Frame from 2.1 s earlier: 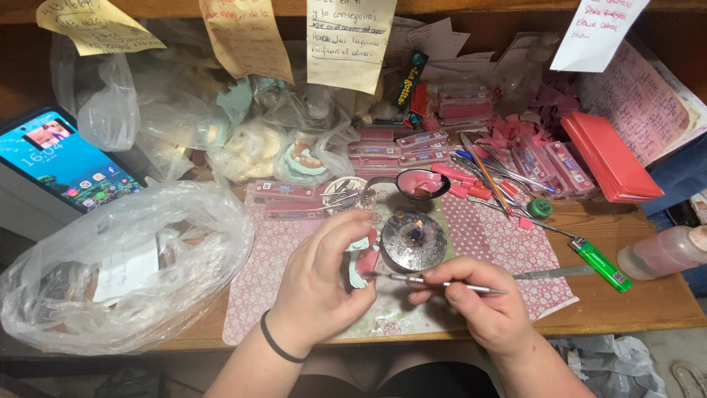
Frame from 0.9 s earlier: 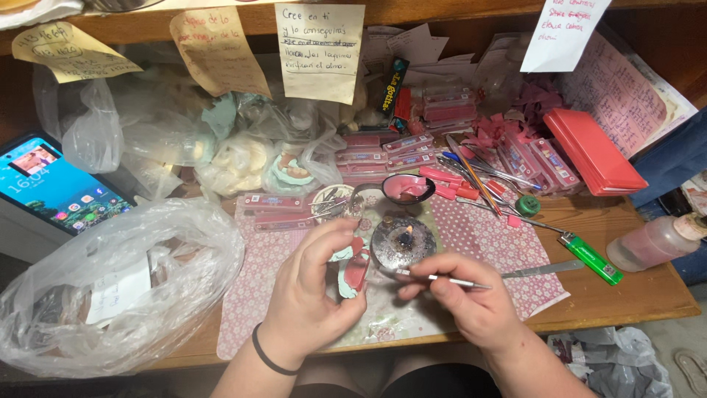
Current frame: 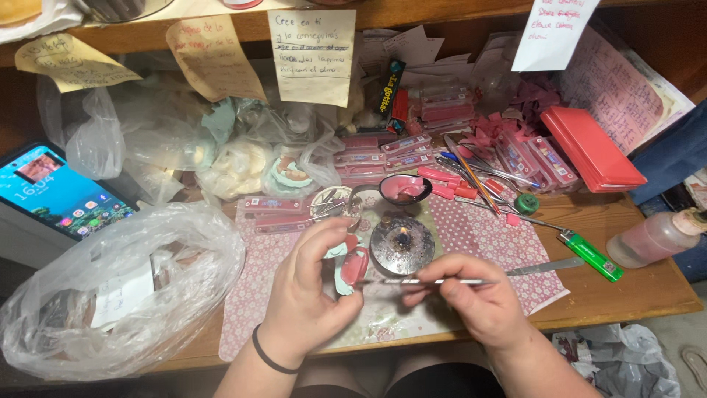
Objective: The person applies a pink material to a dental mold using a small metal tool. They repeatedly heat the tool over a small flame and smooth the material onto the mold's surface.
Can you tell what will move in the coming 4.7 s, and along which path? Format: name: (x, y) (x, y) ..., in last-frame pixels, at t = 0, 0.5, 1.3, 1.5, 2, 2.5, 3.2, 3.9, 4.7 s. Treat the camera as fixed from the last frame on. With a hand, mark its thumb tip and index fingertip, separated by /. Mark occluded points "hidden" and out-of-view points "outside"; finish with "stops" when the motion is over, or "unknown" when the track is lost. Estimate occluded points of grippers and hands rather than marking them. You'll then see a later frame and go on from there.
thin metal wax spatula: (429, 282) (480, 222) (484, 246) (480, 246) (473, 239) (467, 233) stops
flat-handled metal scalpel: (541, 268) (541, 268) (541, 268) (541, 268) (528, 270) (515, 272) (452, 275) (377, 279) hidden
left hand: (353, 286)/(344, 234) (354, 280)/(342, 233) (355, 285)/(318, 219) (355, 286)/(310, 214) (356, 287)/(317, 231) (365, 286)/(339, 232) (370, 283)/(350, 240) (370, 287)/(355, 244) (372, 288)/(360, 244)
right hand: (445, 286)/(422, 279) (477, 219)/(463, 211) (497, 247)/(478, 239) (491, 251)/(472, 244) (492, 250)/(482, 240) (516, 265)/(506, 260) (424, 285)/(408, 272) (369, 300)/(407, 285) (370, 301)/(406, 296)

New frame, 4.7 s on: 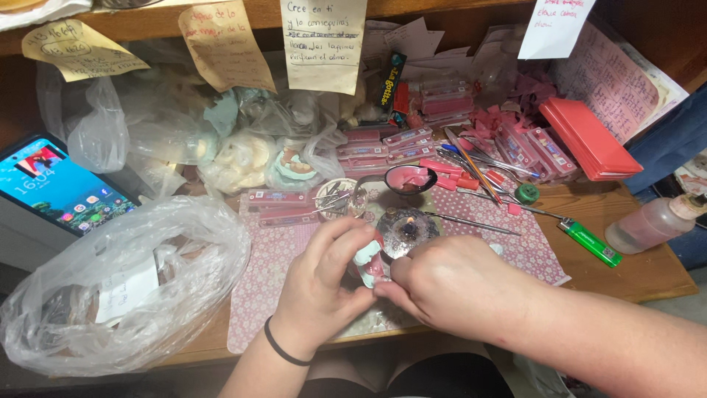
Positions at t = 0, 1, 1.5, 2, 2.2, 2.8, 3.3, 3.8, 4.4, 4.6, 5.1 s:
light blue dental mold with pink wax: (370, 264) (362, 256) (363, 257) (360, 254) (362, 253) (385, 273) (386, 275) (387, 275) (376, 269) (371, 266) (367, 263)
flat-handled metal scalpel: hidden (580, 116) (454, 163) (471, 149) (482, 167) (537, 250) stops
left hand: (382, 277)/(371, 232) (381, 275)/(355, 223) (382, 276)/(356, 226) (380, 274)/(351, 220) (376, 273)/(351, 220) (395, 305)/(386, 235) (393, 311)/(389, 243) (395, 314)/(390, 240) (395, 309)/(378, 237) (393, 306)/(365, 231) (390, 303)/(359, 231)
right hand: (379, 291)/(414, 285) (430, 176)/(490, 169) (440, 175)/(427, 169) (480, 159)/(479, 160) (489, 223)/(488, 219) (426, 283)/(420, 206) (420, 270)/(420, 225) (422, 262)/(418, 256) (441, 167)/(437, 162) (432, 169)/(434, 164) (427, 172)/(442, 161)

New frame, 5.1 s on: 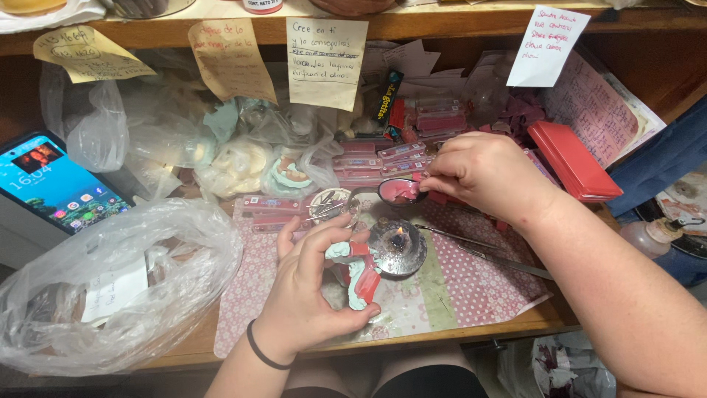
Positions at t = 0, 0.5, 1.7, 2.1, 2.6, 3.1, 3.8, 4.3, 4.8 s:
light blue dental mold with pink wax: (358, 272) (359, 273) (359, 272) (359, 271) (349, 259) (356, 273) (380, 301) (352, 284) (342, 286)
flat-handled metal scalpel: (508, 262) (508, 262) (508, 262) (508, 262) (508, 262) (508, 262) (508, 262) (508, 262) (493, 257)
left hand: (378, 313)/(352, 241) (377, 311)/(353, 239) (378, 310)/(351, 239) (376, 310)/(350, 240) (364, 294)/(340, 222) (346, 317)/(354, 224) (365, 337)/(380, 257) (350, 301)/(356, 251) (329, 297)/(358, 253)
right hand: (420, 186)/(434, 177) (439, 183)/(405, 173) (414, 176)/(415, 180) (411, 185)/(412, 177) (417, 181)/(427, 159) (420, 266)/(415, 207) (411, 312)/(401, 284) (426, 291)/(430, 266) (519, 273)/(504, 260)

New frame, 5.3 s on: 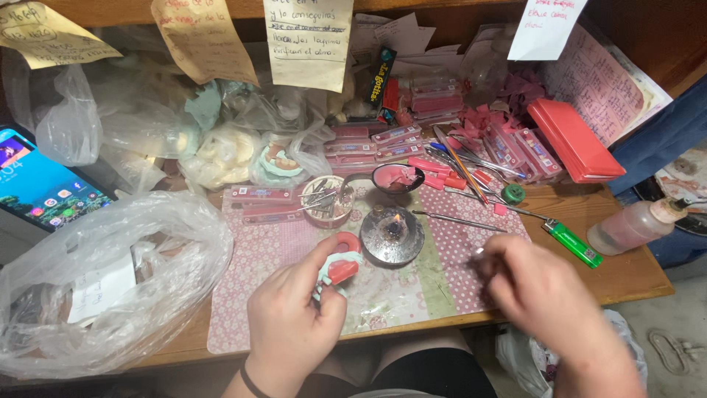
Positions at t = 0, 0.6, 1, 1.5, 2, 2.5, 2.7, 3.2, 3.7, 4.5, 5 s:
light blue dental mold with pink wax: (337, 273) (343, 277) (345, 282) (346, 284) (344, 288) (344, 285) (344, 283) (357, 287) (337, 284) (356, 273) (360, 274)
flat-handled metal scalpel: (479, 255) (381, 293) (382, 290) (385, 291) (382, 290) (382, 283) (386, 280) (398, 272) (466, 174) (423, 230) (388, 275)
left hand: (320, 295)/(340, 241) (324, 300)/(335, 244) (327, 304)/(341, 255) (329, 307)/(343, 258) (329, 312)/(342, 266) (332, 309)/(343, 264) (326, 306)/(339, 261) (351, 302)/(366, 268) (332, 287)/(347, 257) (348, 284)/(352, 239) (355, 285)/(355, 239)
right hand: (494, 275)/(491, 253) (400, 304)/(392, 283) (401, 299)/(392, 281) (404, 299)/(395, 281) (399, 295)/(393, 280) (399, 289)/(397, 281) (427, 269)/(426, 260) (385, 273)/(376, 275) (451, 177)/(450, 177) (442, 226)/(436, 218) (403, 281)/(400, 282)

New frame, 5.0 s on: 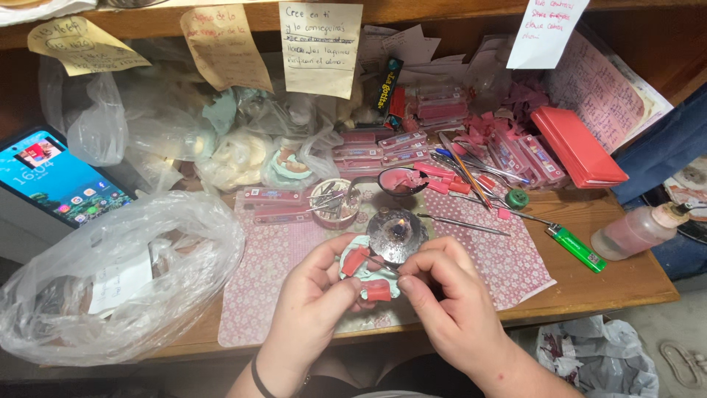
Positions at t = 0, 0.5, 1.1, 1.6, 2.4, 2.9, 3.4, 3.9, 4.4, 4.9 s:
light blue dental mold with pink wax: (366, 273) (367, 275) (368, 276) (366, 276) (354, 258) (356, 263) (359, 266) (358, 264) (347, 263) (352, 269)
flat-handled metal scalpel: (391, 269) (392, 268) (392, 266) (444, 248) (446, 161) (437, 198) (427, 237) (416, 279) hidden hidden
left hand: (360, 283)/(361, 239) (363, 286)/(362, 242) (360, 289)/(365, 245) (356, 287)/(363, 243) (353, 284)/(338, 227) (364, 298)/(344, 234) (361, 298)/(345, 232) (370, 301)/(338, 238) (356, 288)/(323, 232) (360, 295)/(335, 240)
right hand: (406, 278)/(404, 280) (403, 275)/(403, 282) (401, 274)/(402, 279) (437, 254)/(439, 242) (455, 190)/(422, 166) (464, 205)/(485, 218) (407, 278)/(395, 240) (384, 295)/(388, 289) (408, 270)/(394, 275) (376, 301)/(418, 278)

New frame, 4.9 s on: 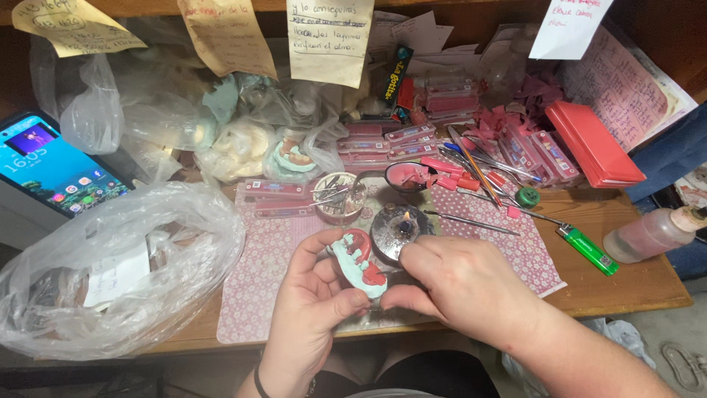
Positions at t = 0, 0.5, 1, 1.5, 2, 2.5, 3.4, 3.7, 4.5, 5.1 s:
light blue dental mold with pink wax: (358, 268) (356, 264) (359, 262) (347, 253) (350, 259) (353, 263) (351, 265) (352, 266) (362, 276) (360, 276)
flat-handled metal scalpel: hidden hidden hidden hidden (448, 154) (458, 164) (469, 159) hidden hidden (406, 282)
left hand: (366, 295)/(340, 237) (367, 291)/(339, 239) (370, 288)/(344, 239) (355, 273)/(327, 232) (361, 283)/(330, 237) (363, 290)/(333, 241) (361, 292)/(332, 242) (364, 300)/(332, 243) (376, 312)/(339, 263) (376, 305)/(340, 250)
right hand: (382, 301)/(426, 278) (379, 297)/(420, 274) (382, 295)/(424, 278) (406, 261)/(446, 265) (431, 171)/(484, 181) (433, 186)/(451, 180) (438, 178)/(470, 182) (438, 232)/(422, 216) (448, 271)/(432, 245) (429, 294)/(421, 281)

